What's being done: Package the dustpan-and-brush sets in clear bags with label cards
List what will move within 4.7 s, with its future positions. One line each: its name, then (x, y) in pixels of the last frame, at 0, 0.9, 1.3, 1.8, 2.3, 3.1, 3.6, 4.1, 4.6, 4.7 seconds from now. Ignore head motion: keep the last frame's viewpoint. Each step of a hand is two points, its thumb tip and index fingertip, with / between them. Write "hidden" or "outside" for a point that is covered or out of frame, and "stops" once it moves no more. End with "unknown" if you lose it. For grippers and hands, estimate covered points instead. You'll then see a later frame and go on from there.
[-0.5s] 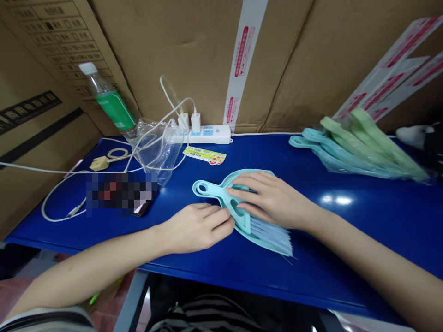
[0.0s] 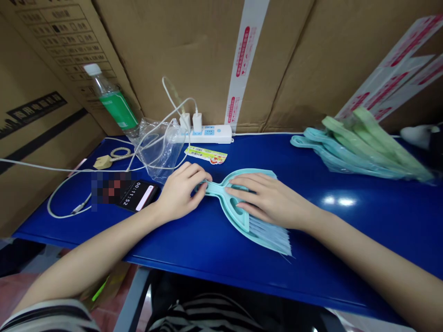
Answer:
light blue dustpan-and-brush set: (248, 208) (249, 205) (250, 205) (251, 205) (251, 205) (252, 205) (251, 208) (247, 207) (235, 205) (233, 206)
left hand: (206, 181)/(210, 184) (218, 189)/(218, 189) (222, 197)/(221, 193) (221, 192)/(225, 190) (222, 196)/(224, 190) (222, 197)/(224, 190) (220, 196)/(224, 189) (214, 194)/(223, 189) (194, 193)/(211, 192) (191, 194)/(208, 194)
right hand: (236, 203)/(223, 193) (235, 218)/(218, 196) (239, 215)/(219, 200) (240, 215)/(220, 201) (241, 214)/(219, 201) (241, 215)/(219, 202) (234, 217)/(213, 202) (233, 210)/(218, 183) (238, 191)/(231, 177) (240, 187)/(233, 179)

